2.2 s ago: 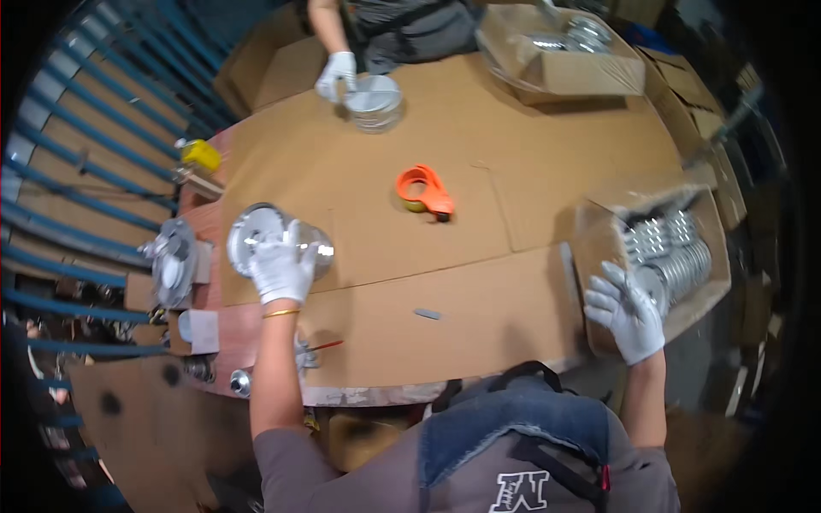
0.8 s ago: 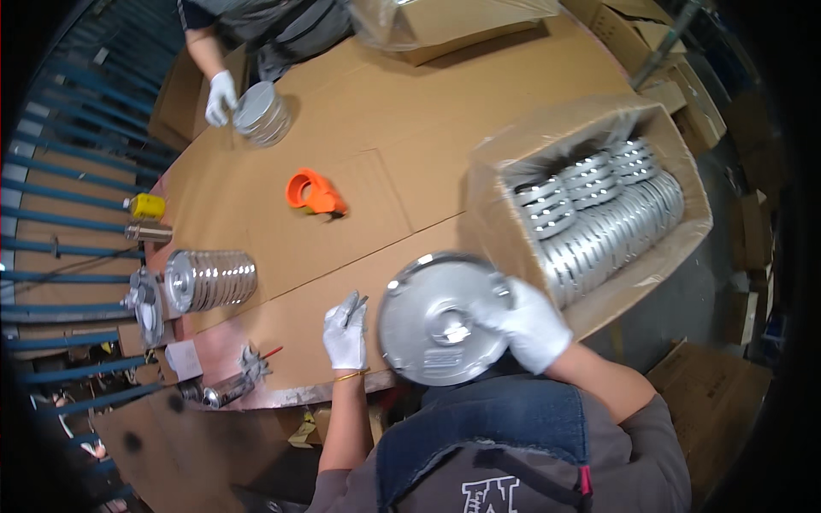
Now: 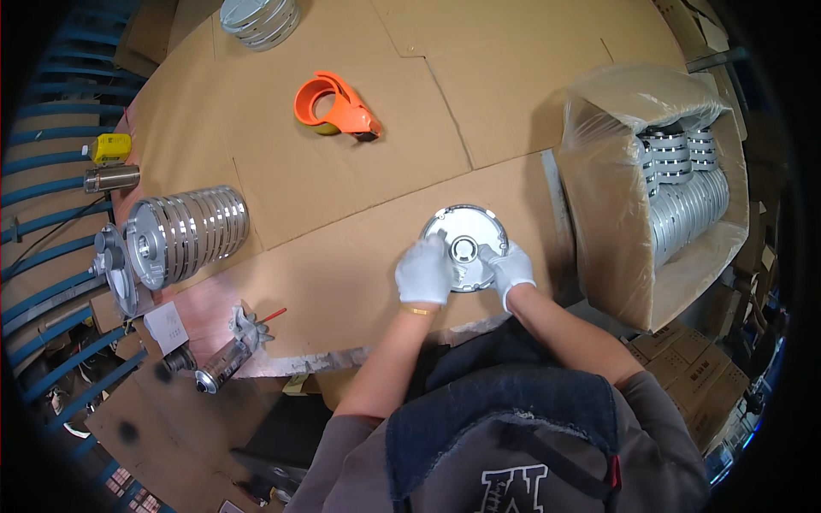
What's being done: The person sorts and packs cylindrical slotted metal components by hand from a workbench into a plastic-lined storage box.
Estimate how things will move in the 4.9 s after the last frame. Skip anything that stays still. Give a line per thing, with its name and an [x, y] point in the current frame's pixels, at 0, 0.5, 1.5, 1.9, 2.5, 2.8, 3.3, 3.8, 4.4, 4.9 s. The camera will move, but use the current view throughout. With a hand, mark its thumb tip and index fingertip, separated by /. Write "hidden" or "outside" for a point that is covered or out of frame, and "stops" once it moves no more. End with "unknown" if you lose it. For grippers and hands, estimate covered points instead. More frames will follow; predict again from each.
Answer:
round metal disc: [463, 248] [459, 248] [501, 277] [506, 250] [406, 287] [380, 294] [124, 257] [134, 248] stops
left hand: [444, 247]/[438, 250] [442, 264]/[437, 260] [382, 286]/[374, 273] [369, 284]/[332, 269] [387, 302]/[393, 293] [313, 284]/[351, 264] [167, 245]/[147, 233] [172, 236]/[159, 220] [637, 219]/[652, 150] [624, 198]/[617, 135]
right hand: [481, 247]/[483, 244] [476, 247]/[480, 244] [520, 285]/[508, 272] [532, 250]/[531, 225] [493, 233]/[462, 250] [453, 251]/[444, 269] [490, 264]/[468, 258] [546, 284]/[518, 272] [725, 213]/[713, 199] [702, 210]/[687, 197]

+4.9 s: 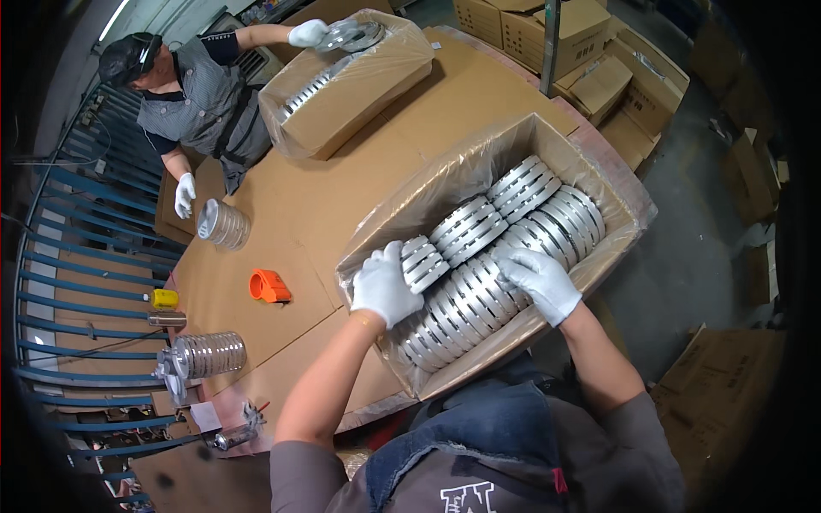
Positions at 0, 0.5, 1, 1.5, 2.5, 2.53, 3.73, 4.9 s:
stack of slotted metal discs: [417, 264] [398, 323] [391, 352] [383, 353] [406, 315] [409, 313] [332, 392] [345, 362]
crumpled gray rag: [253, 416] [253, 416] [253, 416] [253, 416] [253, 416] [253, 416] [253, 416] [302, 371]
left hand: [415, 297]/[395, 253] [403, 391]/[342, 312] [360, 326]/[374, 299] [395, 353]/[370, 318] [370, 340]/[342, 301] [373, 344]/[345, 304] [343, 404]/[304, 365] [310, 388]/[309, 385]
right hand: [505, 265]/[494, 261] [444, 366]/[423, 263] [421, 384]/[372, 311] [422, 372]/[364, 297] [454, 276]/[408, 301] [454, 277]/[408, 300] [361, 395]/[323, 358] [364, 379]/[342, 328]

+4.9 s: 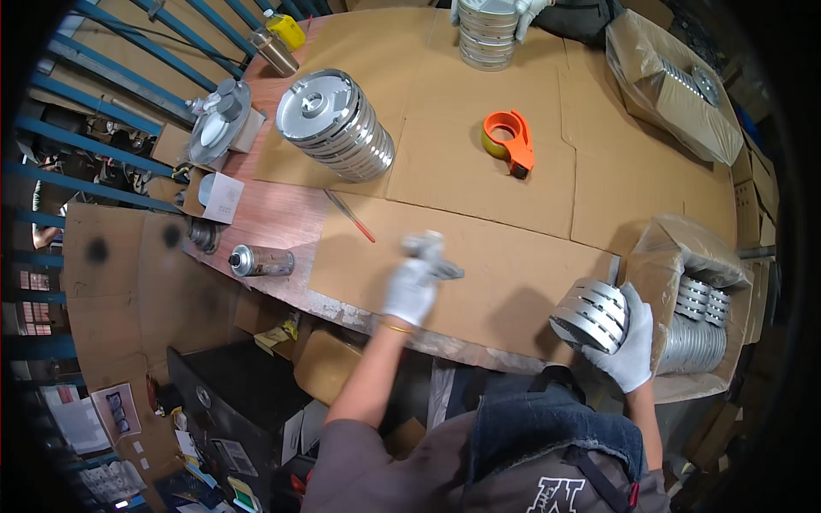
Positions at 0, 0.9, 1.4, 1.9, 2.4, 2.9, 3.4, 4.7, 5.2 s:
small gray deburring stone: [452, 272] [452, 272] [452, 272] [452, 272] [452, 272] [452, 272] [411, 247] hidden [495, 284]
stack of slotted metal discs: [591, 315] [606, 333] [643, 363] [650, 391] [634, 396] [592, 336] [534, 282] stops
crumpled gray rag: [425, 248] [444, 211] [522, 226] [574, 253] [527, 324] [439, 332] [329, 259] stops
left hand: [429, 277]/[430, 273] [444, 222]/[446, 201] [529, 246]/[530, 248] [570, 256]/[572, 258] [521, 327]/[523, 329] [443, 334]/[442, 342] [426, 258]/[411, 243] [522, 286]/[515, 297] [513, 279]/[504, 291]
right hand: [592, 346]/[628, 288] [602, 371]/[647, 311] [633, 403]/[684, 351] [634, 421]/[694, 383] [620, 437]/[677, 379] [590, 370]/[634, 307] [533, 310]/[559, 263] [527, 299]/[552, 256] [529, 301]/[554, 257]

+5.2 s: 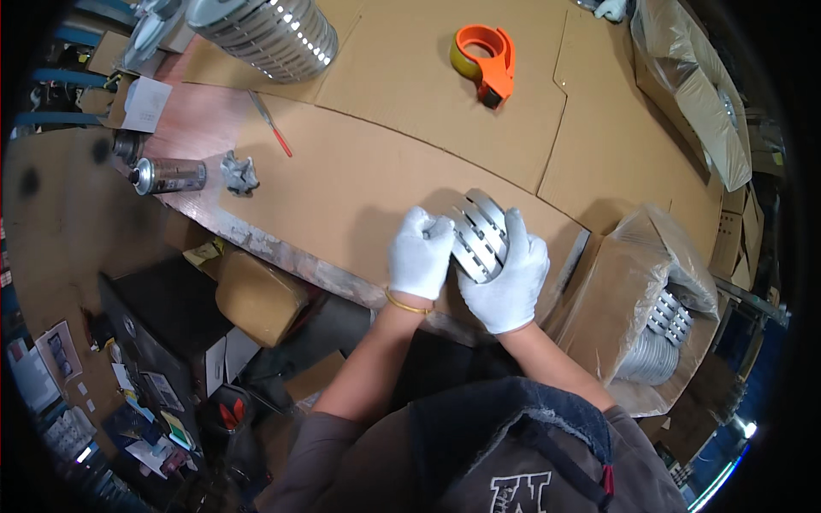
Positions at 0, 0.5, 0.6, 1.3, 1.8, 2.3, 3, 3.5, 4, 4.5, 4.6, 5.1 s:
small gray deburring stone: [428, 232] [432, 230] [433, 229] [386, 210] [332, 208] stops
stack of slotted metal discs: [477, 237] [475, 239] [474, 235] [484, 245] [494, 262] [503, 280] [488, 272] [449, 191] [433, 134] [426, 137] [442, 139] [440, 147]
stack of slotted metal discs: [663, 314] [663, 314] [663, 314] [663, 314] [663, 314] [663, 314] [663, 314] [663, 314] [663, 314] [648, 295] [655, 306] [616, 351]
left hand: [454, 229]/[440, 241] [462, 244]/[448, 257] [456, 230]/[443, 242] [405, 210]/[395, 221] [402, 209]/[383, 183] [482, 244]/[485, 204] [444, 243]/[467, 240] [427, 190]/[431, 147] [436, 167]/[467, 144] [433, 186]/[459, 149] [442, 196]/[466, 153] [559, 351]/[619, 293]
right hand: [469, 261]/[511, 215] [471, 261]/[513, 220] [470, 256]/[512, 214] [475, 266]/[513, 222] [494, 298]/[546, 244] [543, 272]/[508, 252] [557, 301]/[544, 265] [585, 312]/[576, 262] [669, 334]/[683, 320] [648, 307]/[657, 281] [652, 317]/[662, 296] [618, 396]/[656, 332]

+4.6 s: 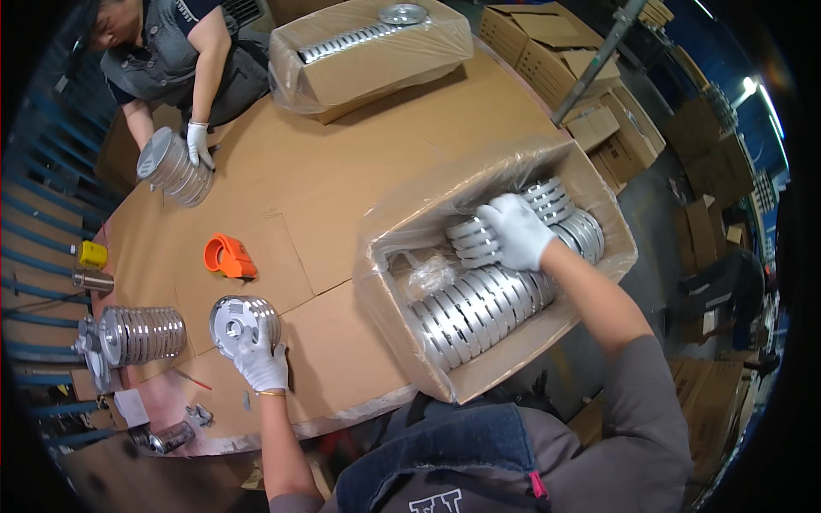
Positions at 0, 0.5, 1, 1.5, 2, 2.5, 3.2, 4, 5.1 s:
stack of slotted metal discs: [481, 239] [416, 350] [305, 403] [298, 411] [283, 396] [272, 395] [187, 336] [221, 335] [192, 373]
stack of slotted metal discs: [548, 201] [548, 201] [548, 201] [548, 201] [548, 201] [548, 201] [548, 201] [531, 208] [372, 377]
left hand: [279, 351]/[260, 321] [404, 378]/[368, 315] [330, 413]/[297, 370] [274, 435]/[265, 371] [286, 411]/[278, 367] [246, 416]/[281, 374] [227, 342]/[195, 320] [251, 362]/[221, 341] [387, 412]/[368, 376]
right hand: [503, 240]/[486, 219] [454, 378]/[455, 284] [343, 406]/[305, 354] [376, 380]/[336, 335] [350, 351]/[316, 365] [348, 350]/[328, 348] [359, 369]/[355, 322] [554, 214]/[544, 179] [421, 396]/[403, 342]

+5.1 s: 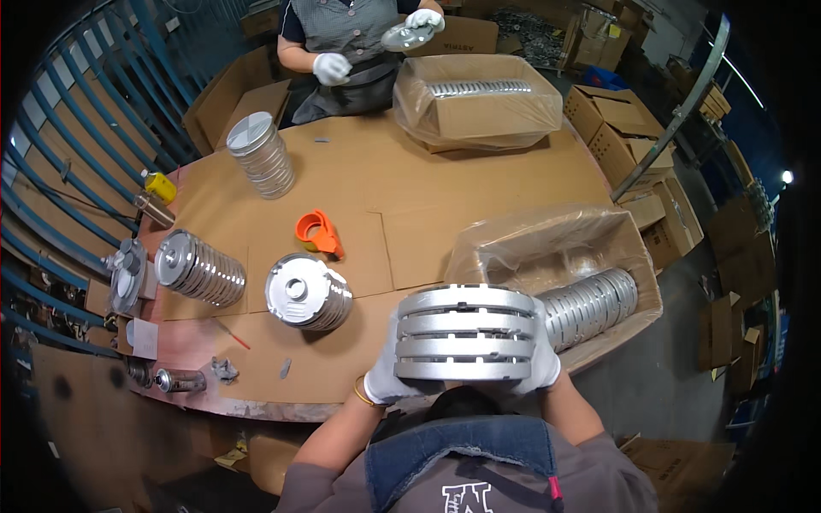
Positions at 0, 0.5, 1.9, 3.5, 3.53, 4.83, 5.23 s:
stack of slotted metal discs: [466, 335] [389, 349] [386, 361] [278, 277] [281, 278] [343, 283] [343, 283]
left hand: [466, 372]/[468, 329] [408, 390]/[377, 327] [387, 384]/[379, 324] [292, 302]/[302, 294] [294, 305]/[304, 296] [505, 325]/[513, 295] [576, 329]/[575, 285]
right hand: [486, 375]/[499, 309] [414, 383]/[415, 293] [413, 376]/[398, 320] [416, 317]/[411, 279] [430, 317]/[425, 279] [612, 296]/[621, 284] [602, 304]/[620, 274]

